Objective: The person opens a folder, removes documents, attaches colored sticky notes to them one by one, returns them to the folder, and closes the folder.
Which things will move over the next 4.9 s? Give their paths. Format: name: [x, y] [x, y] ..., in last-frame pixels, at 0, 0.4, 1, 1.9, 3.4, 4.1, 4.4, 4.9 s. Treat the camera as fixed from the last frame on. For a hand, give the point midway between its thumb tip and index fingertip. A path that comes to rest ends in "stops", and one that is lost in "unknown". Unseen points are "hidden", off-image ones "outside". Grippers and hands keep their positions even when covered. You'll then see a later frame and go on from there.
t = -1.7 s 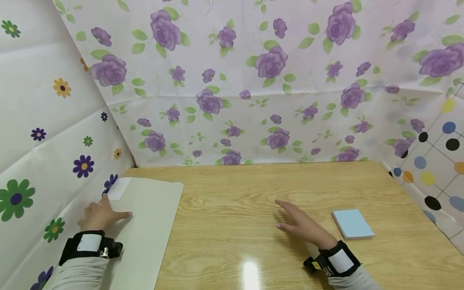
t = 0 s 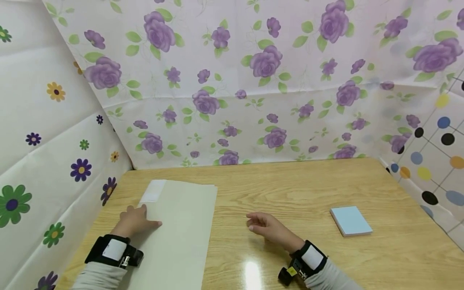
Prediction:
cream folder: [172, 232] [194, 232] [211, 231] [233, 227] [262, 224] [262, 224] stops
left hand: [151, 213] [167, 214] [186, 213] [205, 209] [227, 220] [227, 219] [227, 219] [229, 209]
right hand: [244, 219] [246, 219] [250, 222] [272, 217] [294, 207] [297, 204] [299, 200] [298, 195]

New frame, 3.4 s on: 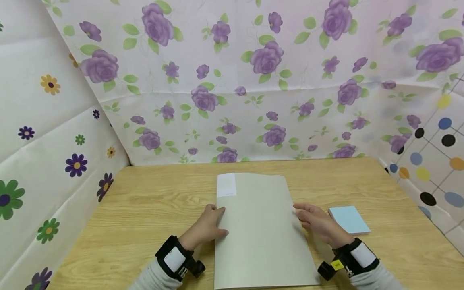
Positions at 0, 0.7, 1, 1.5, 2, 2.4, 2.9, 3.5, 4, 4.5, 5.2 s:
cream folder: [260, 224] [260, 224] [262, 223] [263, 222] [261, 222] [258, 223] [253, 226] [246, 229] [241, 229] [223, 228] [200, 219]
left hand: [224, 218] [225, 217] [225, 217] [227, 207] [239, 181] [262, 176] [271, 178] [264, 171] [254, 167] [240, 163] [189, 158]
right hand: [292, 207] [295, 203] [298, 200] [296, 194] [295, 181] [288, 172] [277, 167] [268, 168] [265, 211] [266, 231] [266, 232]

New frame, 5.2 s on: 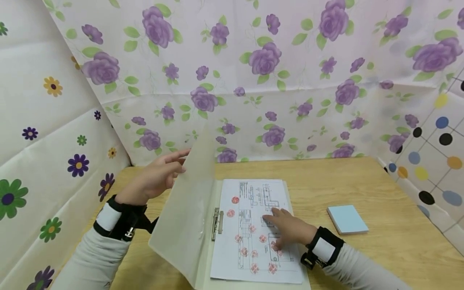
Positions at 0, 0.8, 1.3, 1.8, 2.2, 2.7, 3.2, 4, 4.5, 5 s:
cream folder: [199, 217] [210, 218] [216, 217] [216, 219] [217, 221] [221, 223] [225, 224] stops
stack of printed documents with red stamps: [255, 227] [264, 222] [270, 219] [274, 220] stops
left hand: [188, 158] [167, 167] [157, 175] [146, 185] [142, 195] [144, 209] [147, 214] [168, 210] [203, 203] [227, 204]
right hand: [265, 231] [273, 226] [279, 224] [280, 223] stops

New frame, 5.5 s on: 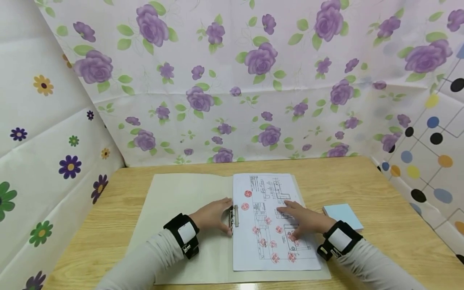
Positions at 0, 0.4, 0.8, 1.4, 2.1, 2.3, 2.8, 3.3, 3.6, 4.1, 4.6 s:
cream folder: [221, 234] [221, 234] [220, 234] [220, 233] [220, 224] stops
left hand: [229, 215] [231, 216] [232, 217] [232, 215] [227, 210] [226, 208] [228, 202] [229, 194] [231, 190] [230, 192] [231, 197]

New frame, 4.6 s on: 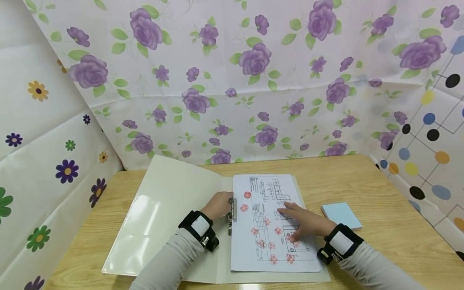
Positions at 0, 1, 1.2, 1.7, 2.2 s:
cream folder: [219, 224] [213, 203] [213, 203] [207, 206] [185, 206]
stack of printed documents with red stamps: [270, 220] [270, 220] [270, 220] [261, 222] [241, 217]
left hand: [229, 198] [227, 226] [228, 228] [222, 230] [203, 228]
right hand: [280, 223] [300, 213] [300, 216] [294, 215] [276, 212]

